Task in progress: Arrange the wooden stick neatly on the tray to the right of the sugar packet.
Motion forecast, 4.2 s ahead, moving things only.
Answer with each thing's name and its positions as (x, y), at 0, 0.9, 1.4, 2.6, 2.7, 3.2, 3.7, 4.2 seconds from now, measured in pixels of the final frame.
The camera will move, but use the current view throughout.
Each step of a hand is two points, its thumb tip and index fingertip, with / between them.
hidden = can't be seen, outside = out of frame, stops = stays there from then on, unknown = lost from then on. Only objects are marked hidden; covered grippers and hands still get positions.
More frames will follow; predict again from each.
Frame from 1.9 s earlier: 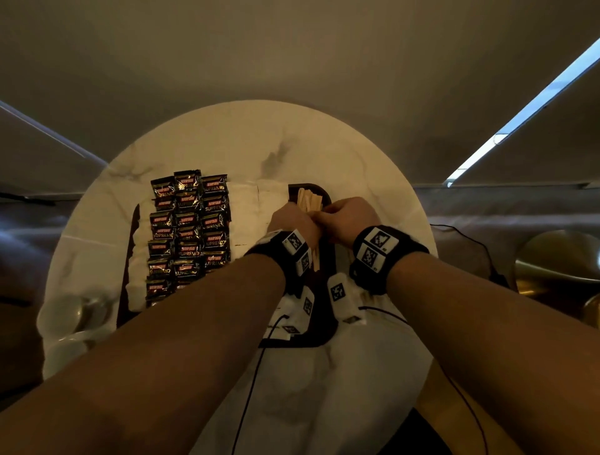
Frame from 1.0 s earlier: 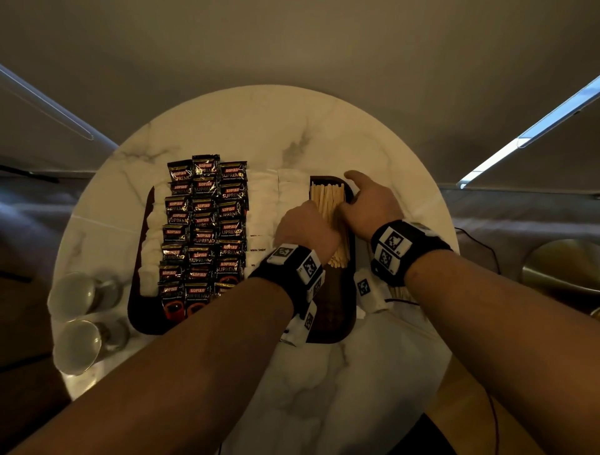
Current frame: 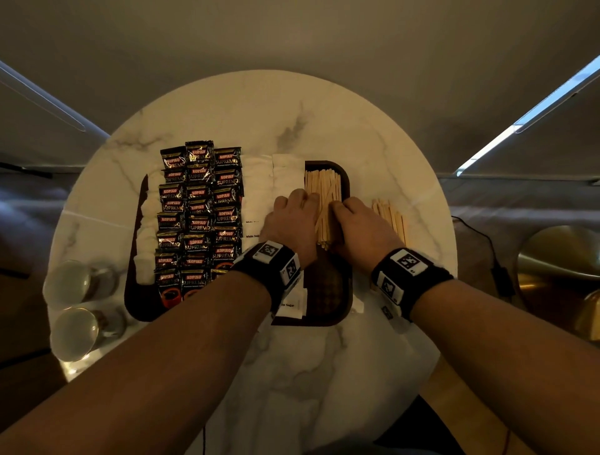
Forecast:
bundle of wooden stir sticks: (324, 207) (321, 205) (322, 204) (331, 220) stops
bundle of wooden stir sticks: (394, 230) (394, 230) (394, 230) (394, 230) (384, 244) (378, 223) (380, 213) (362, 240)
left hand: (316, 251)/(314, 197) (318, 230)/(308, 232) (325, 235)/(311, 216) (359, 302)/(358, 289) (361, 295)/(358, 274) (368, 274)/(371, 244) (339, 260)/(346, 231) (370, 236)/(355, 223)
right hand: (329, 241)/(333, 202) (321, 241)/(333, 205) (324, 247)/(334, 210) (400, 242)/(421, 233) (384, 248)/(413, 235) (392, 227)/(398, 221) (389, 221)/(392, 217) (344, 265)/(346, 264)

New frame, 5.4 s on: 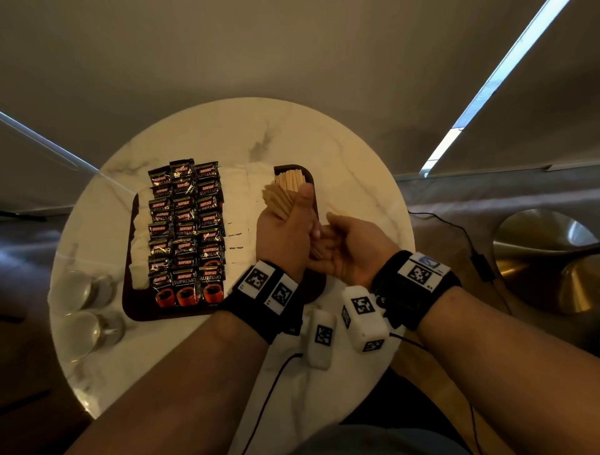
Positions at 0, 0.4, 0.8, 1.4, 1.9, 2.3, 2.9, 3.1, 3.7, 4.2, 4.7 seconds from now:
bundle of wooden stir sticks: (291, 214) (285, 249) (291, 259) (298, 243) (287, 250) (280, 264) (250, 234) (245, 215) (270, 223) (268, 234) (297, 200)
single wooden stir stick: hidden (348, 277) (348, 277) (343, 269) (339, 263) (341, 248) hidden hidden hidden hidden hidden
left hand: (306, 184)/(312, 222) (295, 217)/(301, 229) (302, 228)/(305, 238) (319, 206)/(322, 226) (295, 224)/(302, 240) (295, 234)/(296, 246) (251, 193)/(269, 229) (250, 183)/(262, 216) (293, 217)/(277, 227) (272, 221)/(272, 220) (298, 178)/(291, 187)
right hand: (325, 219)/(316, 234) (370, 222)/(369, 225) (366, 222)/(367, 226) (314, 237)/(312, 236) (347, 255)/(351, 262) (347, 252)/(348, 250) (288, 208)/(296, 213) (284, 221)/(264, 243) (276, 224)/(255, 229) (303, 231)/(294, 233) (303, 185)/(297, 189)

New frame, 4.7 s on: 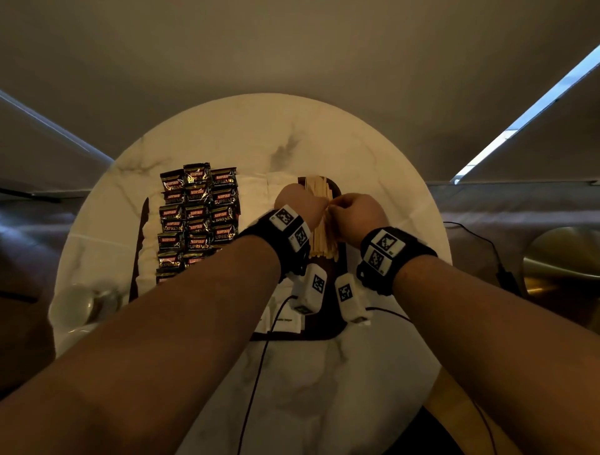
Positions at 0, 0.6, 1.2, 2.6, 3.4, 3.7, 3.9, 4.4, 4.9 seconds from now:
bundle of wooden stir sticks: (322, 219) (321, 220) (321, 219) (266, 171) stops
dark brown tray with packets: (240, 255) (240, 255) (240, 255) (240, 255) (239, 261) (235, 246) (221, 227) (191, 206) (189, 205)
left hand: (326, 197)/(317, 204) (305, 214)/(304, 200) (306, 224)/(301, 202) (255, 284)/(263, 278) (200, 337)/(199, 320) (176, 316)/(187, 299) (168, 300)/(174, 281) (176, 280)/(163, 262) (133, 345)/(142, 335)
right hand: (331, 205)/(324, 207) (331, 212)/(336, 199) (324, 228)/(336, 195) (331, 269)/(334, 267) (339, 299)/(351, 265) (333, 284)/(343, 254) (317, 263)/(327, 237) (285, 240)/(295, 214) (201, 272)/(196, 262)

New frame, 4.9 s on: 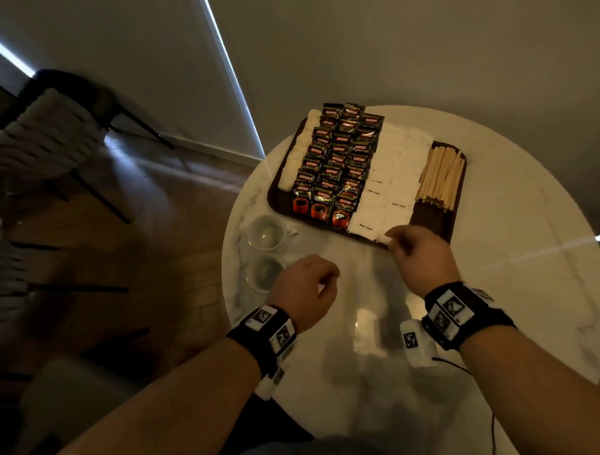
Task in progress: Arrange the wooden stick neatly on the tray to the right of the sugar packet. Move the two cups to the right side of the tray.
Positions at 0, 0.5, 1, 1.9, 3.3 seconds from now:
white cup: (266, 233) (266, 233) (266, 233) (292, 246) (547, 221)
white cup: (264, 274) (265, 273) (255, 277) (261, 276) (496, 203)
left hand: (331, 279)/(337, 274) (255, 314)/(256, 312) (257, 306)/(253, 309) (250, 297)/(255, 306) (485, 221)/(482, 230)
right hand: (395, 241)/(388, 232) (290, 292)/(290, 288) (271, 306)/(262, 304) (308, 264)/(304, 276) (546, 244)/(534, 251)

